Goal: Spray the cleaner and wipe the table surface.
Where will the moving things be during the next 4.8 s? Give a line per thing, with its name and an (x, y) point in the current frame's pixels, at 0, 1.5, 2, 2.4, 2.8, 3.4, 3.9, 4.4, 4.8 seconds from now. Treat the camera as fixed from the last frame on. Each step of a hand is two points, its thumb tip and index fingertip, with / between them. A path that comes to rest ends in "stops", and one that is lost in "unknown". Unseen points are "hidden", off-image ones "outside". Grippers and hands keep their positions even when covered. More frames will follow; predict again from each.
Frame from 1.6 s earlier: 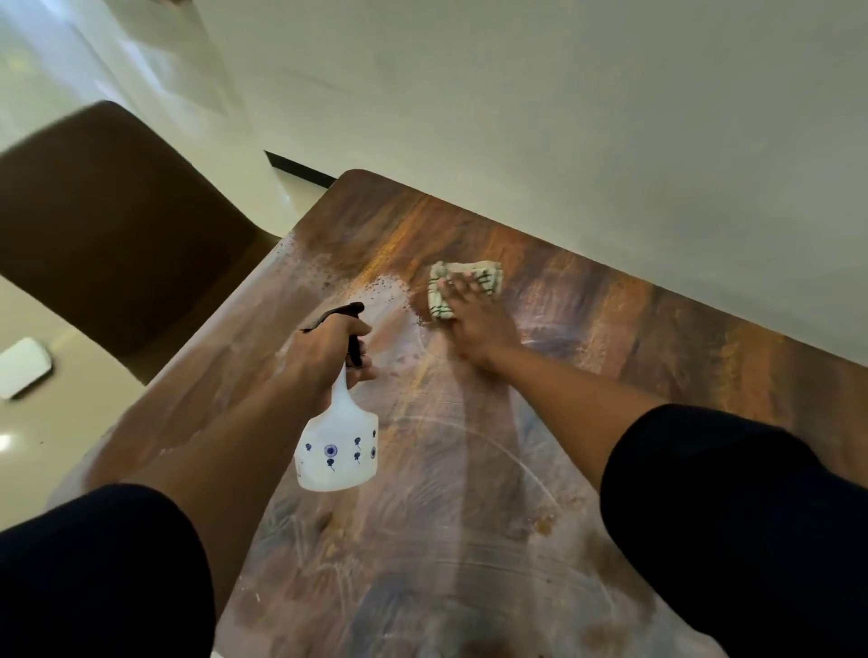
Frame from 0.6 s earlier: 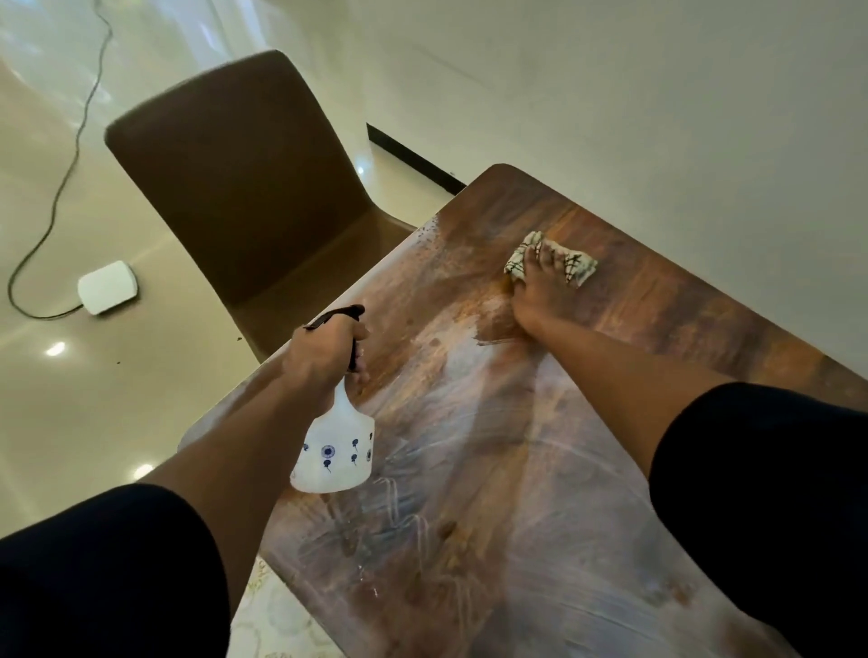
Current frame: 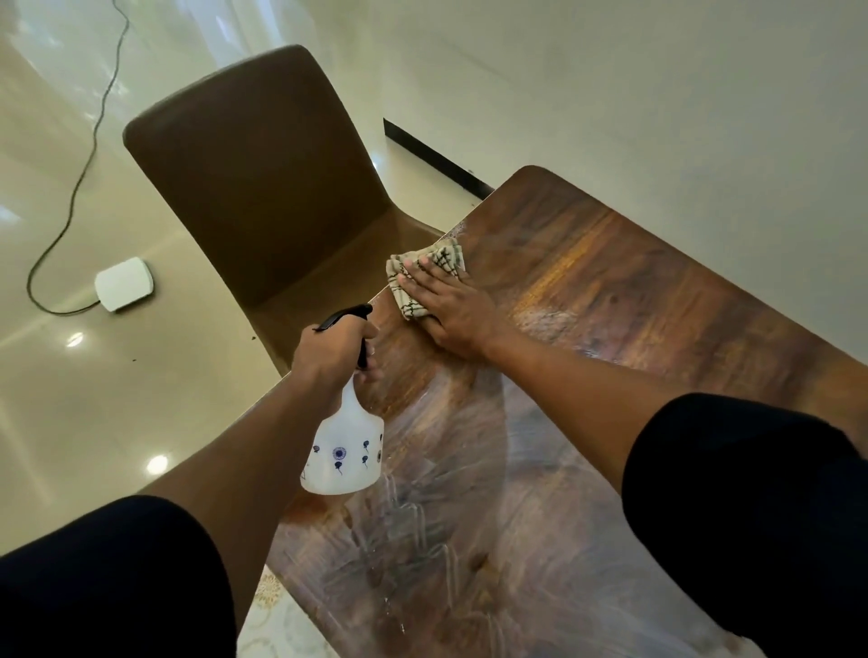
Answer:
white spray bottle with black trigger: (346, 433) (369, 525) (320, 580) (291, 626) outside outside (237, 622) (231, 635) outside
folded checkered cloth: (426, 275) (530, 326) (529, 364) (513, 344) (342, 451) (448, 379) (320, 382) (381, 305) (216, 445)
left hand: (372, 334)/(368, 336) (408, 418)/(403, 392) (338, 451)/(342, 420) (301, 487)/(306, 469) (272, 530)/(274, 515) (281, 519)/(283, 531) (254, 487)/(258, 504) (237, 497)/(241, 512) (196, 549)/(204, 557)
right hand: (421, 313)/(403, 276) (494, 354)/(505, 310) (510, 404)/(505, 354) (482, 376)/(487, 329) (351, 503)/(319, 456) (412, 416)/(423, 366) (337, 420)/(295, 378) (357, 336)/(356, 289) (227, 499)/(183, 455)

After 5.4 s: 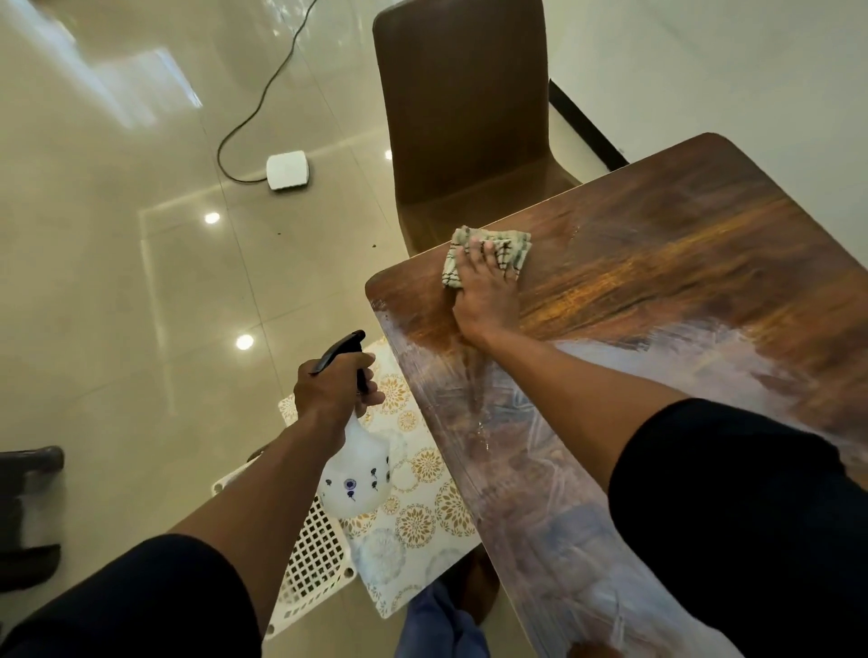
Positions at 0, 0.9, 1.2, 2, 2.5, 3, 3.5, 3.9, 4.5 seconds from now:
white spray bottle with black trigger: (355, 459) (338, 468) (323, 468) (348, 526) (366, 545) (393, 613) (375, 616) stops
folded checkered cloth: (486, 256) (473, 244) (384, 288) (433, 346) (421, 330) (508, 495) (460, 419) (478, 467) (434, 386)
left hand: (368, 363)/(371, 365) (356, 370)/(359, 374) (345, 369)/(349, 374) (375, 416)/(378, 427) (391, 434)/(394, 442) (429, 495)/(432, 510) (416, 500)/(418, 513) (406, 496)/(410, 506) (411, 501)/(411, 517)
right hand: (467, 285)/(464, 240) (449, 271)/(451, 231) (376, 324)/(358, 281) (415, 392)/(410, 346) (410, 376)/(399, 330) (493, 552)/(487, 490) (443, 471)/(439, 414) (463, 525)/(458, 463) (421, 436)/(412, 383)

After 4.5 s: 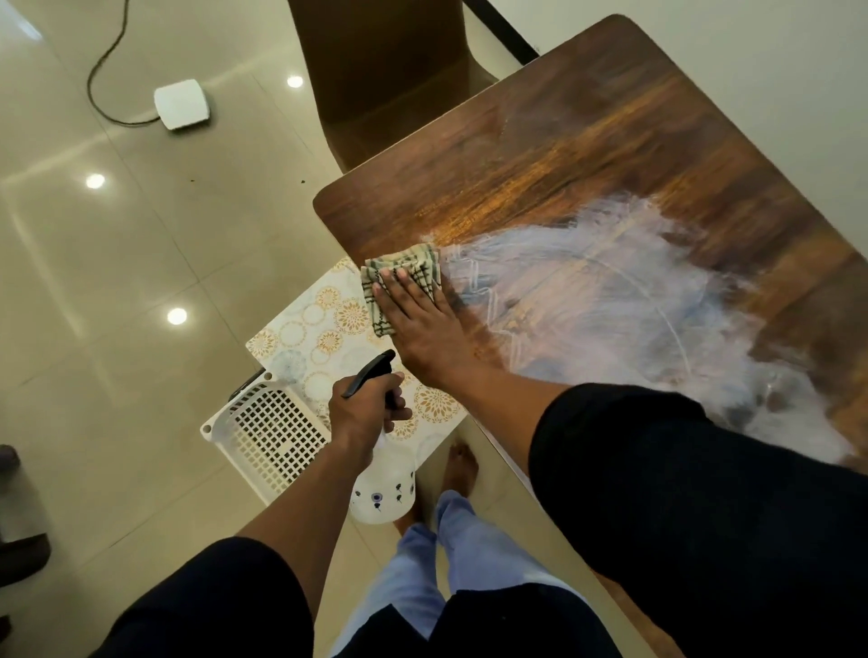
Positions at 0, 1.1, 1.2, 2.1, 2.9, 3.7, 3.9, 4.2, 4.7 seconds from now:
white spray bottle with black trigger: (382, 471) (417, 553) (431, 565) outside outside outside outside outside outside
folded checkered cloth: (401, 284) (494, 407) (522, 445) (608, 525) (665, 604) outside outside outside outside
left hand: (399, 381)/(401, 393) (452, 461)/(452, 472) (469, 473)/(470, 479) (531, 558)/(531, 579) (598, 621)/(598, 630) outside outside outside outside
right hand: (397, 330)/(381, 284) (488, 455)/(478, 408) (515, 497)/(507, 446) (585, 579)/(592, 522) (614, 629)/(650, 585) outside outside outside outside

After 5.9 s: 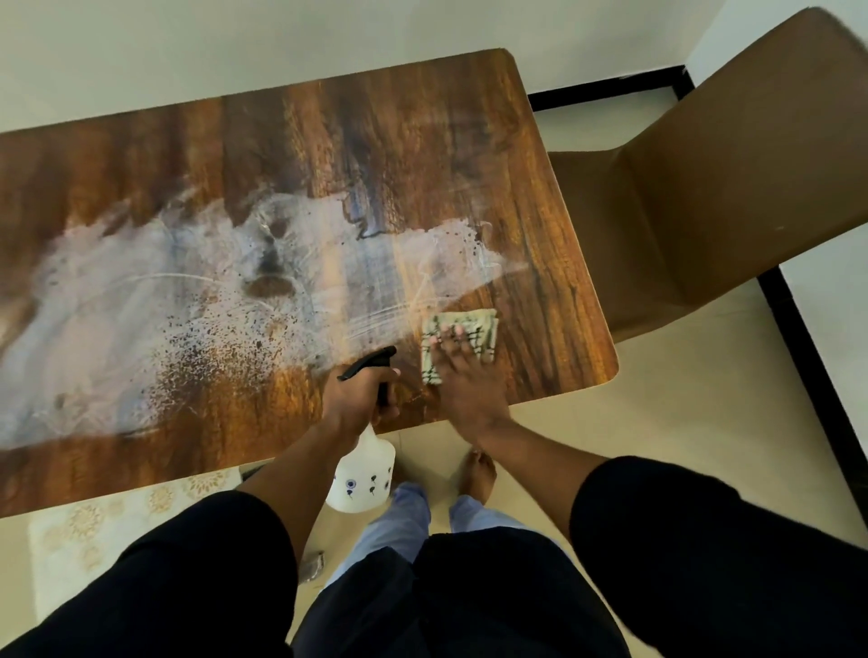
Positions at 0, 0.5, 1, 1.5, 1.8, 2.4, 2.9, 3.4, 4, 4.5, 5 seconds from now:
white spray bottle with black trigger: (364, 461) (313, 449) (304, 419) (342, 381) (353, 362) (366, 333) (383, 316) (385, 286) (388, 256) (379, 265) (368, 285)
folded checkered cloth: (458, 343) (518, 309) (449, 320) (467, 269) (427, 277) (438, 237) (500, 167) (431, 208) (474, 145) (440, 130) (424, 130)
left hand: (394, 377)/(396, 377) (350, 372)/(349, 386) (342, 343)/(343, 348) (371, 309)/(373, 297) (380, 291)/(380, 262) (382, 269)/(384, 251) (398, 251)/(401, 255) (398, 221)/(401, 209) (397, 197)/(399, 180) (387, 199)/(383, 190) (365, 220)/(364, 208)
right hand: (445, 379)/(439, 334) (492, 335)/(506, 297) (437, 354)/(434, 310) (437, 297)/(449, 262) (426, 314)/(414, 274) (418, 273)/(421, 236) (483, 197)/(485, 162) (425, 249)/(413, 214) (443, 170)/(458, 147) (432, 160)/(425, 132) (410, 165)/(404, 128)

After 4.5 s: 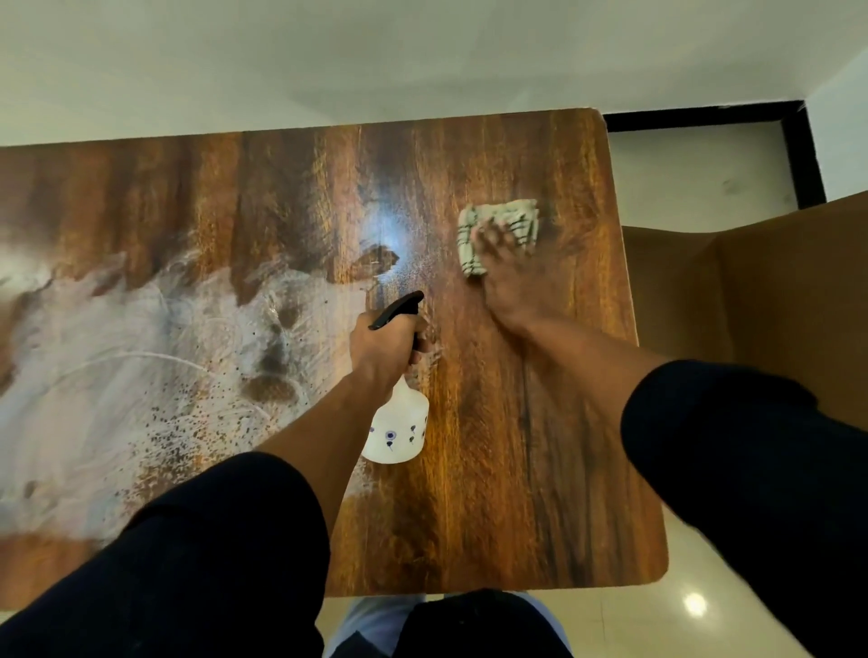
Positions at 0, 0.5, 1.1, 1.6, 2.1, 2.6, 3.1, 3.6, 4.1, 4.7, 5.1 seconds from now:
white spray bottle with black trigger: (396, 411) (379, 445) (326, 550) (275, 580) (223, 596) (186, 633) outside outside (112, 642) (156, 549) (176, 508)
folded checkered cloth: (496, 233) (476, 226) (515, 298) (368, 418) (414, 389) (314, 470) (306, 499) (304, 432) (179, 478) (235, 406) (362, 276)
left hand: (417, 330)/(415, 308) (386, 358)/(387, 340) (340, 451)/(344, 438) (294, 479)/(297, 468) (247, 493)/(250, 484) (223, 530)/(229, 544) (180, 552)/(176, 560) (139, 545)/(141, 565) (109, 532)/(113, 545) (171, 452)/(176, 462) (188, 418)/(197, 416)
right hand: (480, 272)/(478, 228) (452, 266)/(452, 219) (499, 336)/(497, 288) (374, 467)/(347, 423) (388, 424)/(396, 376) (328, 514)/(291, 470) (297, 546)/(280, 495) (282, 469)/(288, 421) (202, 529)/(168, 493) (242, 461)/(214, 421) (340, 313)/(346, 268)

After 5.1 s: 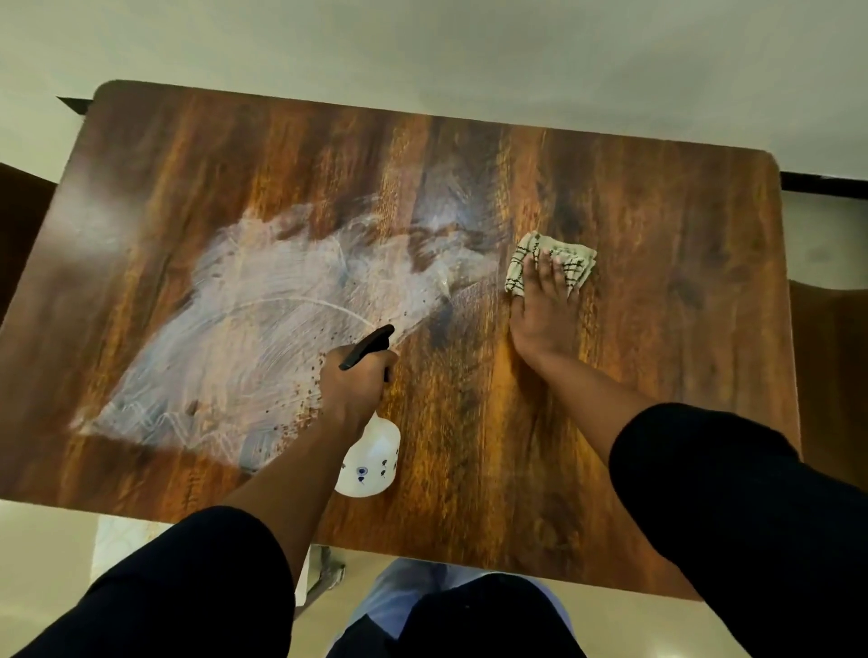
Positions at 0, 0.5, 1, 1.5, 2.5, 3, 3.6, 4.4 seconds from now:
white spray bottle with black trigger: (370, 445) (379, 430) (350, 442) (322, 442) (238, 426) (223, 396) (191, 393) (186, 420)
folded checkered cloth: (549, 265) (505, 275) (445, 283) (397, 297) (419, 224) (302, 234) (267, 220) (264, 211)
left hand: (389, 363)/(397, 363) (396, 347)/(402, 325) (361, 349)/(368, 369) (331, 346)/(335, 352) (257, 334)/(260, 336) (242, 311)/(247, 321) (206, 307)/(200, 295) (177, 332)/(182, 330)
right hand: (518, 296)/(531, 255) (499, 317)/(491, 272) (454, 325)/(433, 285) (395, 341)/(382, 299) (398, 254)/(405, 213) (315, 272)/(288, 232) (243, 260)/(249, 220) (248, 249)/(245, 207)

